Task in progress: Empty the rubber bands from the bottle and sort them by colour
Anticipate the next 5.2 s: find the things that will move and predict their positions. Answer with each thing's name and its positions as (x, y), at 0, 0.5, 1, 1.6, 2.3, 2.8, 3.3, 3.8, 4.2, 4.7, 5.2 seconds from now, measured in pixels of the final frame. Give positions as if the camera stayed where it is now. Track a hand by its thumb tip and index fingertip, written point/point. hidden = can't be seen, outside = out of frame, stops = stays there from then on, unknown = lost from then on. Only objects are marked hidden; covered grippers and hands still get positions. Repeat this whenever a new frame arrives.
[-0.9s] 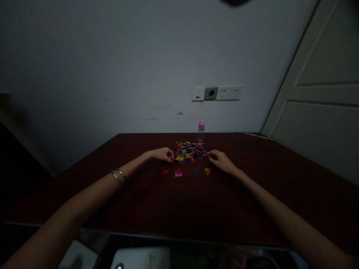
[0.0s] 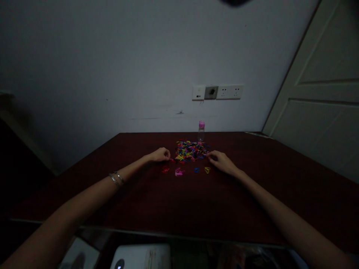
pink rubber band: (171, 159) (177, 168) hidden hidden hidden hidden hidden hidden hidden hidden hidden
black rubber band: hidden hidden hidden hidden (207, 158) (216, 154) (218, 167) hidden hidden hidden hidden
blue rubber band: hidden hidden hidden hidden hidden (201, 157) (201, 157) (201, 157) (204, 158) (203, 158) (199, 165)
left hand: (168, 160)/(169, 160) (174, 168)/(176, 169) (167, 150)/(168, 151) (162, 144)/(164, 148) (163, 145)/(164, 149) (163, 146)/(164, 149) (164, 145)/(165, 149) (198, 153)/(197, 155) (203, 158)/(203, 158) (202, 156)/(203, 157) (198, 163)/(200, 165)
right hand: (210, 159)/(206, 157) (209, 159)/(206, 158) (209, 159)/(205, 158) (209, 158)/(206, 155) (208, 157)/(206, 157) (218, 154)/(216, 156) (222, 164)/(219, 165) (221, 162)/(219, 163) (221, 162)/(218, 164) (221, 163)/(218, 164) (217, 161)/(215, 163)

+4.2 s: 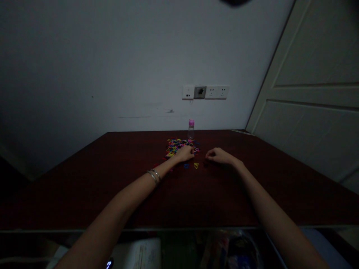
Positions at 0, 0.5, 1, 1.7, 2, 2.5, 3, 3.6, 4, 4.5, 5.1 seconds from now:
blue rubber band: (193, 155) (192, 155) (188, 162) hidden hidden hidden hidden hidden hidden hidden hidden
blue rubber band: hidden hidden hidden hidden hidden hidden (195, 151) (189, 153) (186, 157) hidden hidden
left hand: (192, 155)/(193, 155) (191, 154)/(192, 154) (187, 160)/(189, 162) (177, 148)/(177, 149) (161, 144)/(162, 145) (160, 144)/(162, 146) (160, 145)/(162, 146) (160, 145)/(163, 147) (167, 149)/(168, 150) (172, 157)/(175, 156) (172, 157)/(175, 158)
right hand: (208, 158)/(206, 160) (208, 159)/(206, 160) (205, 158)/(203, 159) (198, 155)/(194, 151) (197, 155)/(192, 152) (195, 153)/(191, 149) (196, 153)/(192, 148) (192, 156)/(189, 152) (189, 161)/(185, 159) (190, 158)/(187, 157) (191, 157)/(188, 157)

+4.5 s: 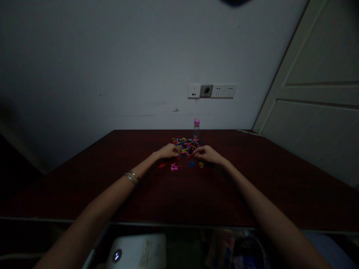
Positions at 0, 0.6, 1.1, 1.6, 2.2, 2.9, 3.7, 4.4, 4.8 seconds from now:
blue rubber band: hidden hidden (180, 155) (180, 154) (191, 162) hidden hidden hidden hidden
left hand: (177, 155)/(180, 155) (177, 155)/(180, 156) (178, 155)/(180, 156) (178, 153)/(179, 155) (190, 161)/(191, 162) (165, 139)/(167, 145) (163, 140)/(166, 145) (169, 145)/(169, 149) (167, 156)/(168, 154)
right hand: (195, 156)/(192, 156) (196, 156)/(193, 156) (197, 156)/(192, 156) (197, 156)/(192, 157) (200, 152)/(196, 152) (199, 153)/(196, 151) (186, 157)/(181, 154) (191, 155)/(187, 152) (198, 152)/(194, 149)

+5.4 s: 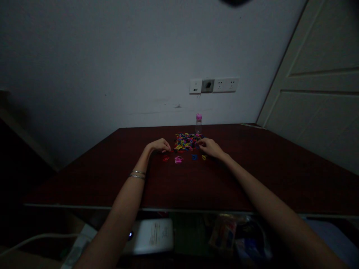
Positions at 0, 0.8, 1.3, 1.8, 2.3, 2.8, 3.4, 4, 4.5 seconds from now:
red rubber band: (181, 152) (181, 152) (181, 152) (166, 154) hidden hidden hidden hidden hidden
left hand: (169, 151)/(170, 152) (167, 138)/(166, 142) (168, 140)/(168, 144) (167, 142)/(167, 145) (172, 140)/(171, 143) (184, 150)/(184, 149) (183, 148)/(184, 148) (183, 144)/(184, 144) (184, 142)/(185, 143)
right hand: (200, 146)/(197, 144) (190, 149)/(188, 146) (184, 151)/(180, 150) (171, 155)/(165, 154) (186, 142)/(183, 141) (194, 141)/(191, 140) (195, 141)/(192, 140) (197, 140)/(195, 137) (198, 140)/(195, 138)

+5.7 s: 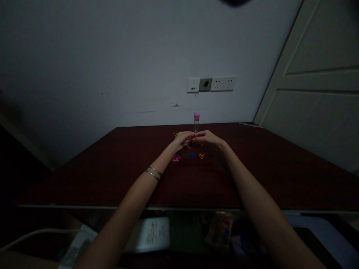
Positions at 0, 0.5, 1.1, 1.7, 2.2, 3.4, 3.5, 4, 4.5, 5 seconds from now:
yellow rubber band: (192, 137) (193, 135) (196, 138) (201, 149) hidden hidden hidden hidden hidden hidden
left hand: (195, 134)/(195, 136) (192, 133)/(190, 136) (190, 137)/(190, 138) (182, 140)/(183, 141) (178, 146)/(179, 146) (176, 144)/(176, 146) (175, 144)/(176, 145) (173, 148)/(172, 149) (171, 146)/(172, 148) (172, 146)/(173, 147)
right hand: (194, 140)/(192, 139) (192, 137)/(192, 138) (197, 139)/(196, 140) (205, 149)/(204, 151) (207, 149)/(204, 151) stops

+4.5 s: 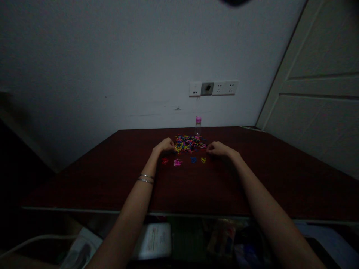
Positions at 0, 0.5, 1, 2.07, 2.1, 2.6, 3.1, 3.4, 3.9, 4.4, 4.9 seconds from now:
yellow rubber band: (176, 149) (176, 149) (176, 147) (204, 158) (204, 159) hidden hidden hidden hidden hidden hidden
pink rubber band: hidden hidden hidden hidden hidden (204, 146) (204, 146) (205, 146) (208, 145) (182, 163) (182, 163)
left hand: (173, 150)/(173, 151) (174, 149)/(175, 150) (177, 147)/(176, 148) (203, 158)/(208, 151) (203, 158)/(208, 150) (182, 140)/(184, 139) (170, 140)/(171, 141) (169, 140)/(171, 142) (168, 141)/(171, 142) (168, 140)/(170, 142) (170, 143)/(171, 145)
right hand: (209, 152)/(208, 154) (210, 153)/(208, 154) (210, 153)/(208, 154) (209, 151)/(208, 153) (209, 151)/(208, 153) (210, 145)/(208, 145) (206, 147)/(204, 145) (208, 147)/(205, 145) (206, 146)/(204, 143) (184, 161)/(177, 158) (202, 145)/(198, 143)

